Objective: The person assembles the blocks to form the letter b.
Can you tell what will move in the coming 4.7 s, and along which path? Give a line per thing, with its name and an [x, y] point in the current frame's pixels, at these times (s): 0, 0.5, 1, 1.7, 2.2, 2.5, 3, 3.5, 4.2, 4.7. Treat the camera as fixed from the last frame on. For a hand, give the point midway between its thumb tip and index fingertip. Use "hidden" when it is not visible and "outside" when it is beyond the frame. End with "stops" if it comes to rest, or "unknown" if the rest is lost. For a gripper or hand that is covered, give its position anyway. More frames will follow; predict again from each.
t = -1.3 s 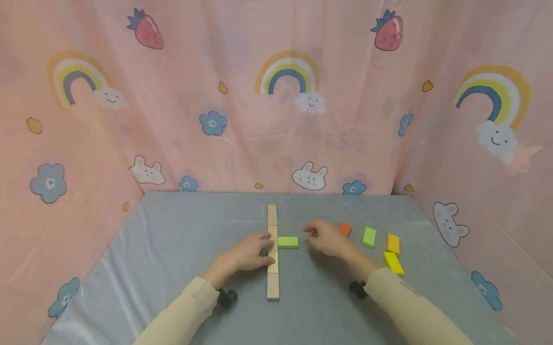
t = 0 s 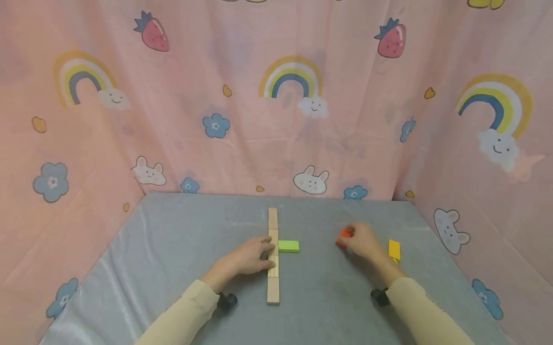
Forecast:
red-orange block: [344, 237] [339, 236] [337, 238] [319, 245] [309, 248] stops
right hand: [349, 233] [341, 234] [342, 238] [325, 244] [315, 248] [314, 248] [323, 250] [342, 258] [377, 260] [395, 264]

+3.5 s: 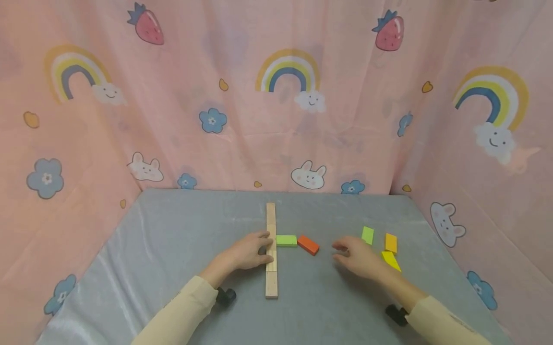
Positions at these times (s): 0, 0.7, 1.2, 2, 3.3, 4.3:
bright yellow block: [391, 261] [391, 261] [390, 263] [389, 263] [363, 259] [328, 262]
right hand: [339, 252] [375, 253] [392, 257] [392, 261] [365, 259] [330, 261]

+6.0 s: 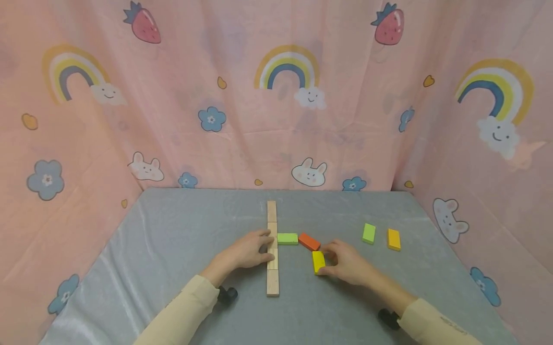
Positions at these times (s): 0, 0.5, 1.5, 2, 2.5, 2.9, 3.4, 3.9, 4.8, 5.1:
light green block: [369, 233] [369, 233] [368, 233] [368, 234] [365, 238] [363, 240] [357, 246] [345, 251] [323, 264] [316, 271]
right hand: [326, 261] [346, 248] [372, 224] [374, 229] [372, 236] [369, 238] [363, 243] [351, 248] [329, 263] [322, 269]

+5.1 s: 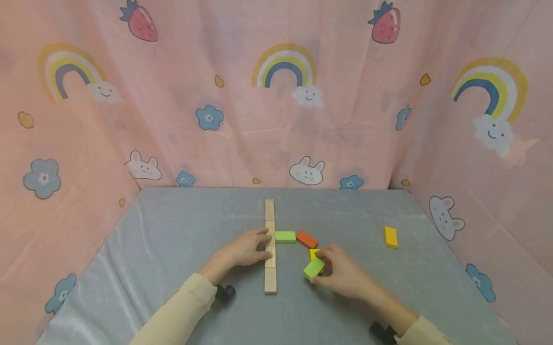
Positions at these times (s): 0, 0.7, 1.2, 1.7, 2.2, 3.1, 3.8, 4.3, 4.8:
light green block: [314, 268] [308, 279] stops
right hand: [320, 267] [313, 276] [312, 282] [313, 284] [314, 284] [337, 260] [366, 235] [376, 234] [390, 230]

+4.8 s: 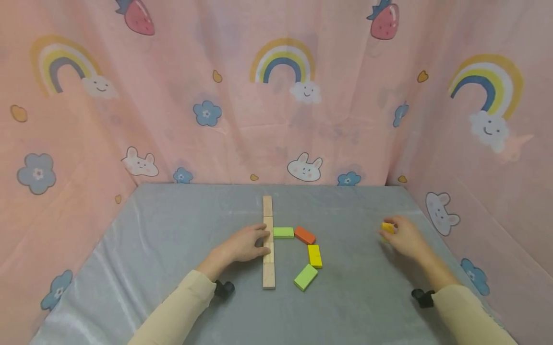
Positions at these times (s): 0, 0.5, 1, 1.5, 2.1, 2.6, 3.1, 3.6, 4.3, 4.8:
orange-yellow block: [388, 229] [387, 231] [384, 230] [368, 232] [345, 233] [333, 235] [327, 237] [319, 241] [305, 255] [294, 268]
right hand: [387, 225] [392, 231] [392, 232] [377, 232] [353, 235] [343, 235] [337, 238] [329, 242] [313, 256] [302, 268]

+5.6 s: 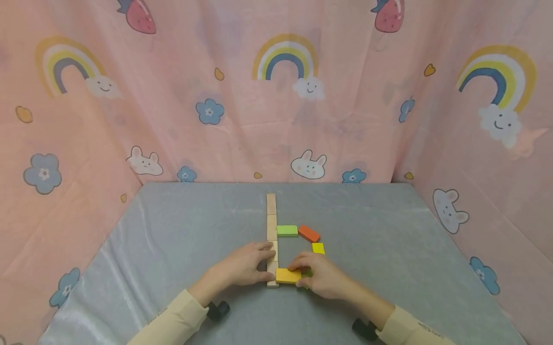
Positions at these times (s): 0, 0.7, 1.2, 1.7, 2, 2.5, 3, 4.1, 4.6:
right hand: [298, 276] [303, 279] [303, 280] [303, 281] [303, 281] [302, 281] [307, 275] [324, 281] [322, 282]

